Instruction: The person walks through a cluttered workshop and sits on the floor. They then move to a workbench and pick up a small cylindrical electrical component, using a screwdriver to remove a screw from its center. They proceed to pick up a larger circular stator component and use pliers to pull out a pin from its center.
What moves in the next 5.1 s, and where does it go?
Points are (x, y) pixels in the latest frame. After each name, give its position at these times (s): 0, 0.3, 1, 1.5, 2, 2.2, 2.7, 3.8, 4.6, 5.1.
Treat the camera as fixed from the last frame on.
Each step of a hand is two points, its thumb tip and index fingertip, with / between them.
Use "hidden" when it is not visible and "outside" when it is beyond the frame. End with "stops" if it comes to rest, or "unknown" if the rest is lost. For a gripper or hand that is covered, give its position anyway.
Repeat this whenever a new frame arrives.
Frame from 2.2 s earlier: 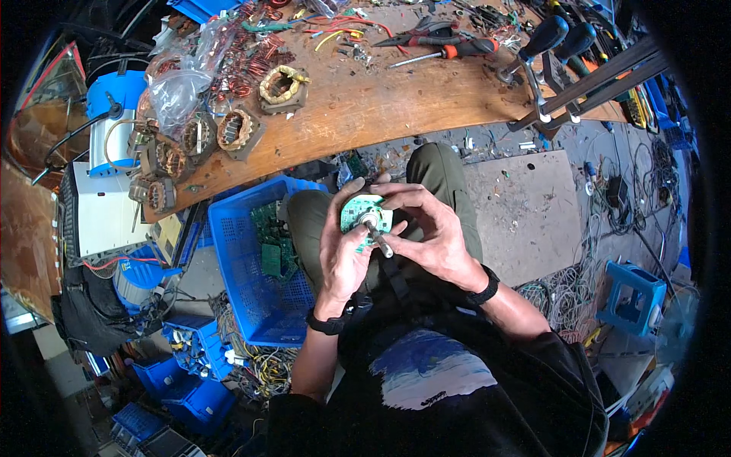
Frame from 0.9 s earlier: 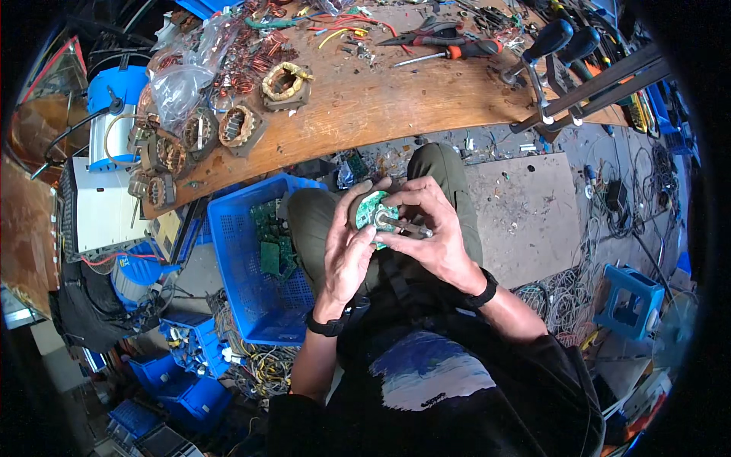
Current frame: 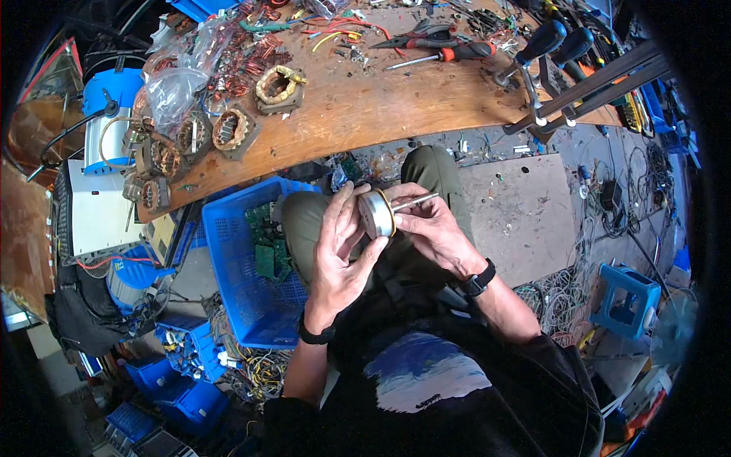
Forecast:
small round motor with green circuit board and shaft: (377, 214) (376, 211) (358, 212) (367, 214) (386, 218) (385, 217) (384, 218) (366, 220) (367, 221) (374, 222)
left hand: (384, 240)/(348, 182) (381, 237)/(343, 182) (361, 238)/(326, 188) (376, 240)/(336, 188) (393, 239)/(372, 191) (392, 237)/(373, 193) (392, 237)/(372, 194) (374, 246)/(343, 199) (376, 247)/(348, 201) (382, 247)/(356, 204)
right hand: (396, 219)/(386, 195) (400, 211)/(390, 190) (407, 203)/(394, 192) (414, 202)/(383, 193) (414, 197)/(371, 200) (413, 196)/(368, 200) (411, 195)/(367, 198) (382, 244)/(372, 205) stops

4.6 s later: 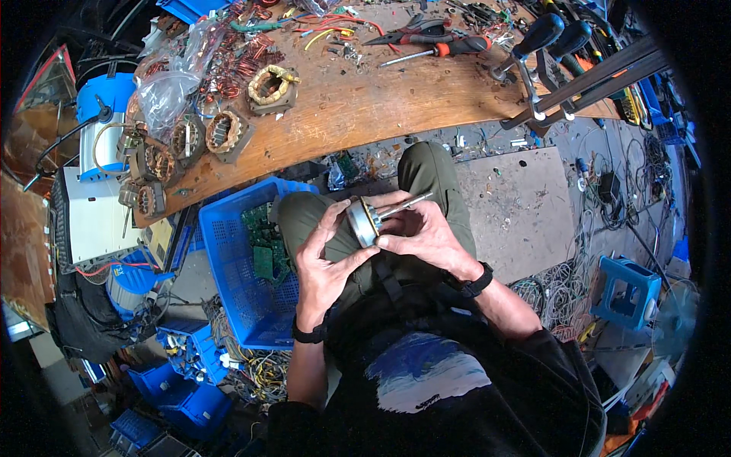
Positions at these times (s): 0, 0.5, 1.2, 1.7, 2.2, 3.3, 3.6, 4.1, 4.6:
small round motor with green circuit board and shaft: (364, 222) (372, 222) (381, 220) (387, 218) (382, 208) (342, 208) (340, 209) (340, 201) (357, 176)
left hand: (375, 247)/(345, 202) (380, 247)/(353, 204) (393, 239)/(360, 202) (399, 238)/(370, 208) (394, 230)/(370, 203) (336, 208)/(305, 200) (322, 204)/(304, 202) (316, 204)/(303, 195) (338, 197)/(323, 182)
right hand: (379, 244)/(369, 207) (383, 241)/(373, 204) (410, 182)/(372, 199) (397, 202)/(376, 203) (393, 203)/(371, 204) (395, 213)/(405, 239) (393, 218)/(403, 243) (393, 219)/(401, 243) (402, 210)/(406, 235)

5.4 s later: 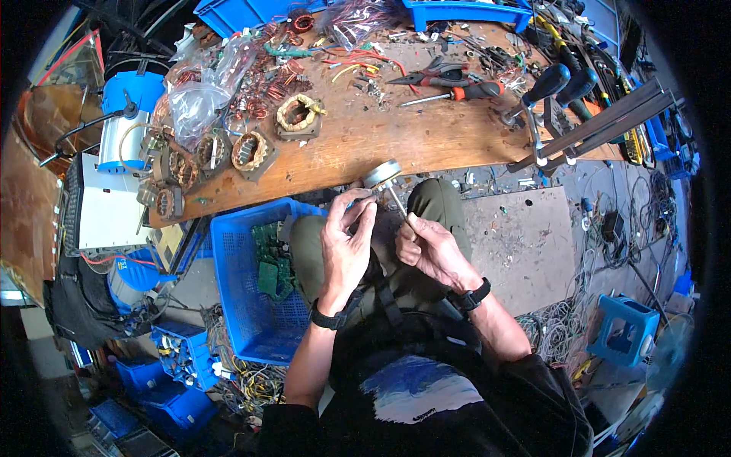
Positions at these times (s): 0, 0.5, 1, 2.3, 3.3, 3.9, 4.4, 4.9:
small round motor with green circuit board and shaft: (383, 176) (389, 167) (397, 162) (407, 156) (263, 252) hidden hidden hidden
left hand: (373, 207)/(369, 194) (382, 205)/(374, 183) (392, 196)/(380, 166) (376, 222)/(374, 201) (301, 282)/(298, 277) (297, 265)/(292, 260) (260, 192)/(229, 177) (318, 132)/(283, 107)
right hand: (415, 213)/(414, 239) (416, 210)/(399, 233) (431, 191)/(432, 225) (452, 180)/(451, 203) (266, 245)/(277, 245) (432, 154)/(426, 149) (444, 131)/(447, 126) (435, 145)/(447, 142)

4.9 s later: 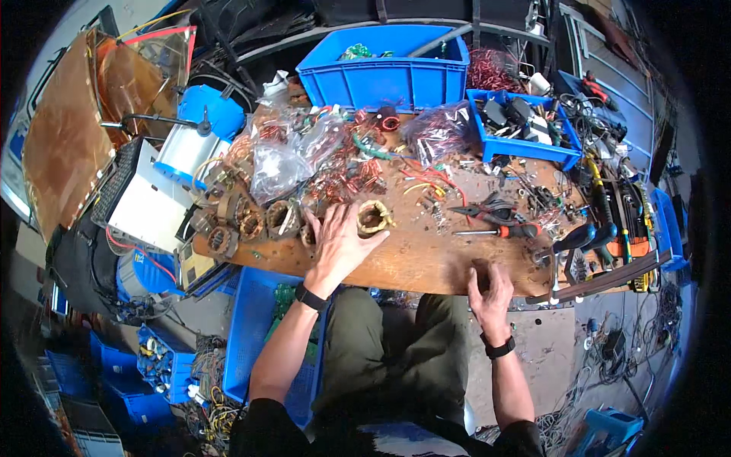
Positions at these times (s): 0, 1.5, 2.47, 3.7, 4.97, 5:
stator with yellow-wrapped windings: (371, 219) (436, 257) (451, 251) (466, 248) (464, 251) (458, 252)
left hand: (382, 234)/(358, 202) (442, 275)/(433, 238) (267, 354)/(256, 347) (290, 407)/(271, 415) (269, 395)/(250, 401) (262, 391)/(243, 396)
right hand: (473, 270)/(483, 270) (469, 276)/(479, 263) (487, 265)/(489, 256) (461, 260)/(481, 228) (454, 265)/(477, 229) (450, 265)/(472, 229)

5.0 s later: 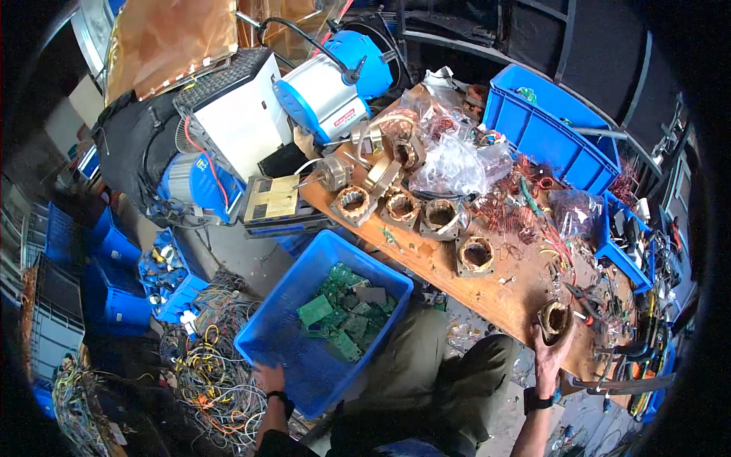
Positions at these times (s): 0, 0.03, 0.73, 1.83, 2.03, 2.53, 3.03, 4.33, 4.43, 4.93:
stator with yellow-wrapped windings: (554, 321) (550, 320) (524, 276) stops
large motor with brass end cover and shaft: (383, 175) (383, 175) (383, 175) (383, 175) (384, 176) (404, 161) (478, 170) (525, 366) stops
left hand: (269, 367)/(245, 365) (265, 361)/(241, 358) (318, 154)/(308, 149) (347, 143)/(335, 142) (349, 137)/(341, 141) (380, 123)/(370, 129) (422, 103)/(412, 122) (521, 371)/(529, 359) (518, 373)/(523, 362) (509, 377)/(523, 359)
right hand: (535, 328)/(566, 307) (533, 327)/(564, 306) (532, 328)/(559, 303) (542, 337)/(551, 328) (542, 338)/(551, 330) (536, 337)/(548, 328) (542, 335)/(554, 328) (544, 375)/(521, 339) (547, 381)/(527, 338) (540, 390)/(535, 340)

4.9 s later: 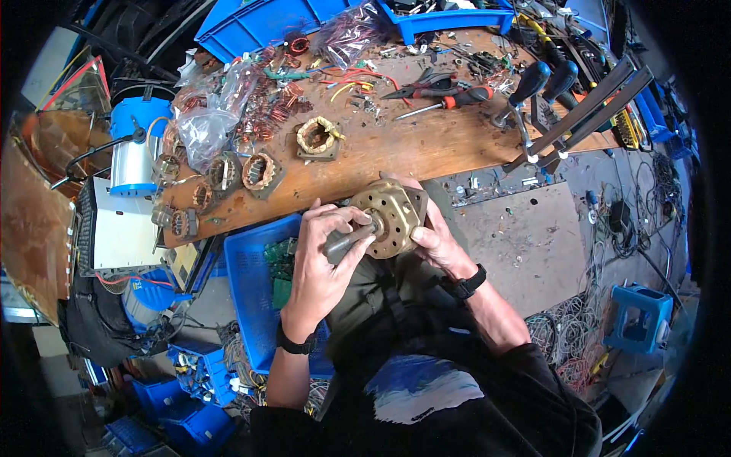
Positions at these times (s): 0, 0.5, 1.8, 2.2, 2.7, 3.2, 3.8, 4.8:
large motor with brass end cover and shaft: (391, 218) (358, 211) (352, 216) (355, 212) (351, 199) (396, 162) (398, 154) (401, 153)
left hand: (370, 244)/(346, 223) (349, 231)/(328, 190) (302, 217)/(336, 191) (306, 216)/(338, 190) (316, 203)/(335, 181) (383, 146)/(379, 142) (412, 158)/(405, 130) (415, 147)/(407, 126)
right hand: (414, 233)/(388, 178) (369, 221)/(370, 172) (362, 256)/(373, 182) (363, 253)/(376, 179) (384, 215)/(389, 185) (415, 181)/(425, 168) (417, 175)/(432, 163) (421, 172)/(431, 163)

